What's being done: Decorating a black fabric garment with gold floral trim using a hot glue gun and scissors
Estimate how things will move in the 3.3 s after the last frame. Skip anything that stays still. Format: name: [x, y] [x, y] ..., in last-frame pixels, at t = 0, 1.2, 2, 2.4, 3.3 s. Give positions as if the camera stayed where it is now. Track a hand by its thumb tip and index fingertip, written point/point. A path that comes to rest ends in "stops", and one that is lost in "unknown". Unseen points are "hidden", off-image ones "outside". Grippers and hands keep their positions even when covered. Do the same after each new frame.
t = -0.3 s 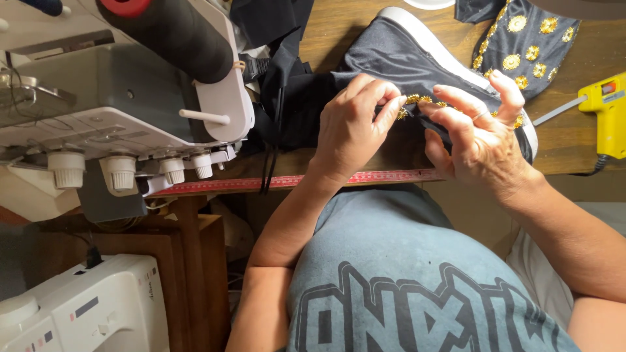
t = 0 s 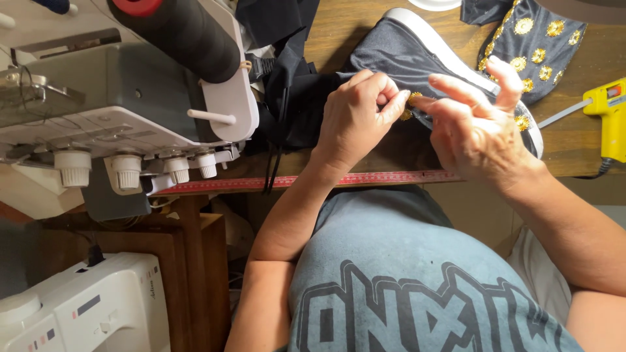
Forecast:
black fabric-covered shoe with gold floral trim: [430, 83] [425, 87] [436, 80] [439, 110] [407, 125]
left hand: [402, 94]/[386, 105] [374, 108]/[365, 98] [385, 56]/[390, 41] [396, 36]/[408, 18] [435, 96]/[427, 83]
right hand: [450, 113]/[429, 109] [432, 91]/[439, 89] [432, 124]/[478, 63] [455, 162]/[521, 86] [448, 76]/[451, 61]

